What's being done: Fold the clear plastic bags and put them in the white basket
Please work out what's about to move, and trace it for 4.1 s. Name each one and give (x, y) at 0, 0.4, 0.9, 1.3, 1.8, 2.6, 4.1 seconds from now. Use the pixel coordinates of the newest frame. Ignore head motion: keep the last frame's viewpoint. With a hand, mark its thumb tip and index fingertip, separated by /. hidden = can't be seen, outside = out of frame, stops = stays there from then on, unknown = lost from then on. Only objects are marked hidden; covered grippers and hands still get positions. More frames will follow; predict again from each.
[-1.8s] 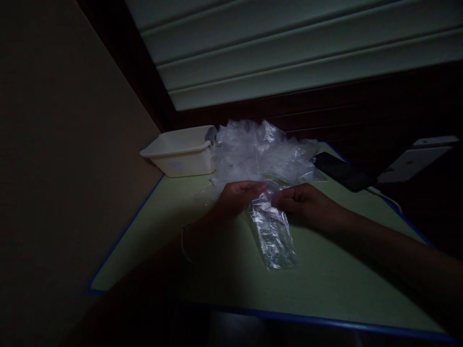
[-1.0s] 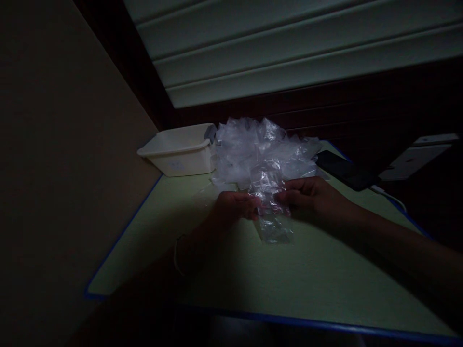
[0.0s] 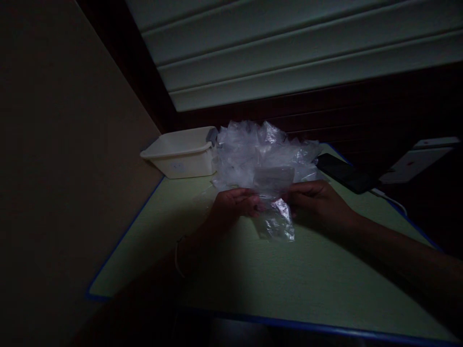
clear plastic bag: (273, 202) (275, 209) (279, 216) (275, 208) (264, 194) (271, 204) (282, 220)
left hand: (261, 198)/(260, 197) (258, 196)/(257, 192) (254, 198)/(256, 197) (259, 194)/(262, 199) (263, 199)/(261, 199) (271, 209)/(266, 210) (280, 224)/(279, 226)
right hand: (281, 197)/(285, 208) (283, 196)/(278, 197) (285, 197)/(279, 198) (290, 192)/(280, 193) (275, 201)/(274, 207) (278, 197)/(279, 203) (277, 197)/(274, 199)

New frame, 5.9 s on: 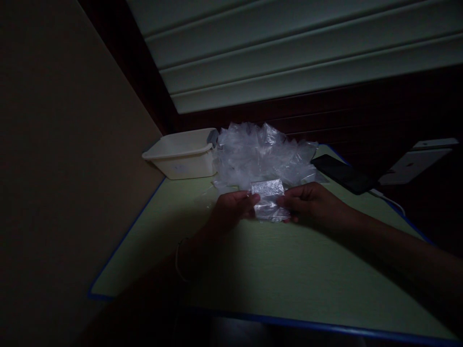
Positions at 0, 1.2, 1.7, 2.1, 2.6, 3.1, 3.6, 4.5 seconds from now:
clear plastic bag: (269, 200) (269, 207) (264, 198) (268, 199) (269, 208) (263, 190) (268, 225) (272, 214)
left hand: (260, 196)/(262, 200) (260, 198)/(259, 201) (255, 193)/(254, 195) (256, 192)/(252, 180) (266, 204)/(260, 214) unknown

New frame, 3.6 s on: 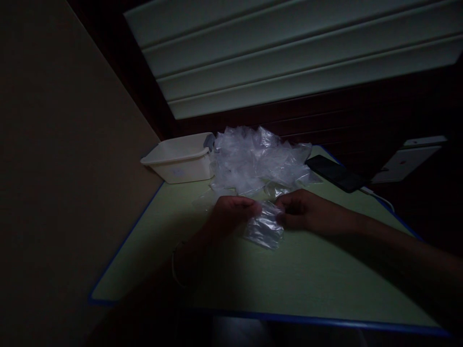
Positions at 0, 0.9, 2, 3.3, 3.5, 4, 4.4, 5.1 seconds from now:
clear plastic bag: (264, 225) (268, 215) (270, 216) (270, 213) (270, 213) (270, 214) (267, 209) (267, 208)
left hand: (263, 208)/(261, 208) (256, 201)/(257, 200) (255, 197)/(257, 198) (261, 203)/(261, 202) (258, 203)/(260, 197) (252, 201)/(258, 202) (258, 203)/(257, 198) (258, 201)/(257, 200)
right hand: (278, 223)/(282, 225) (271, 201)/(269, 205) (280, 203)/(270, 205) (272, 200)/(267, 199) (274, 199)/(268, 197) (281, 201)/(270, 203) (271, 198)/(265, 195) (273, 199)/(267, 198)

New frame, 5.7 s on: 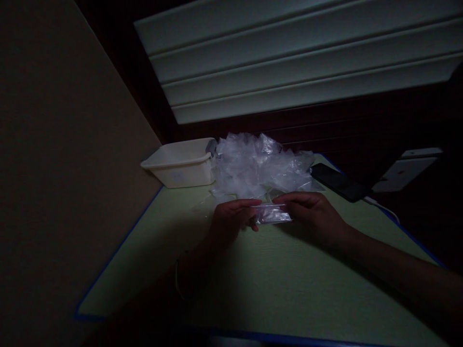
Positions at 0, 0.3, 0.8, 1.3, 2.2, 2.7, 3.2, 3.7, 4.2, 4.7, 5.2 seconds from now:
clear plastic bag: (271, 213) (271, 215) (268, 211) (267, 212) (267, 205) (270, 200) (266, 202) (267, 211) stops
right hand: (281, 206)/(273, 203) (281, 206)/(274, 207) (275, 205)/(270, 208) (271, 209)/(272, 215) (269, 215)/(273, 220) (262, 220)/(263, 238) (275, 203)/(274, 220) (275, 204)/(271, 211) (277, 203)/(268, 201) (281, 203)/(274, 200) (284, 206)/(276, 209)

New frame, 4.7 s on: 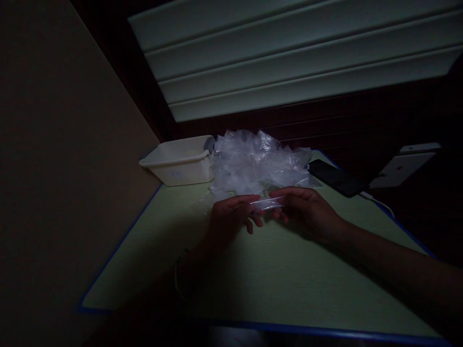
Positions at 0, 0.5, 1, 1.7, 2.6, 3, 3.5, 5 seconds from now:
clear plastic bag: (266, 204) (266, 206) (264, 206) (265, 209) (263, 209) (261, 217) (264, 220) hidden
left hand: (256, 205)/(259, 199) (258, 202)/(258, 200) (260, 206)/(260, 209) (262, 208)/(262, 214) (265, 222)/(259, 196) (260, 211)/(259, 210) (264, 219)/(263, 218) unknown
right hand: (278, 199)/(271, 197) (281, 201)/(273, 204) (270, 202)/(266, 206) (271, 202)/(266, 207) (271, 199)/(275, 217) (268, 210)/(273, 228) (269, 213)/(275, 230) (269, 223)/(287, 233)

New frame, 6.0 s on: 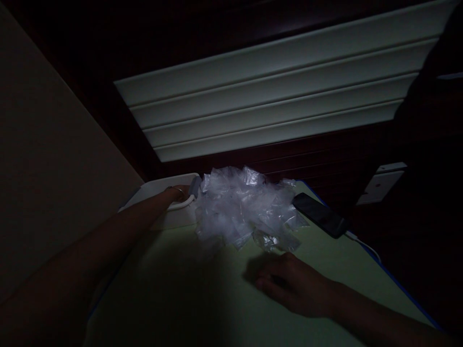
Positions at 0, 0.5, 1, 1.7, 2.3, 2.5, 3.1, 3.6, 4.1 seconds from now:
clear plastic bag: hidden hidden (250, 203) (252, 282) (239, 296) (248, 288) (248, 249) (254, 278) (258, 289)
right hand: (259, 285)/(270, 299) (259, 284)/(270, 297) (259, 286)/(271, 299) (272, 225)/(258, 242) (256, 277)/(253, 235) (255, 278)/(253, 235) (265, 242)/(264, 224) (265, 251)/(259, 225) (267, 254)/(259, 230)

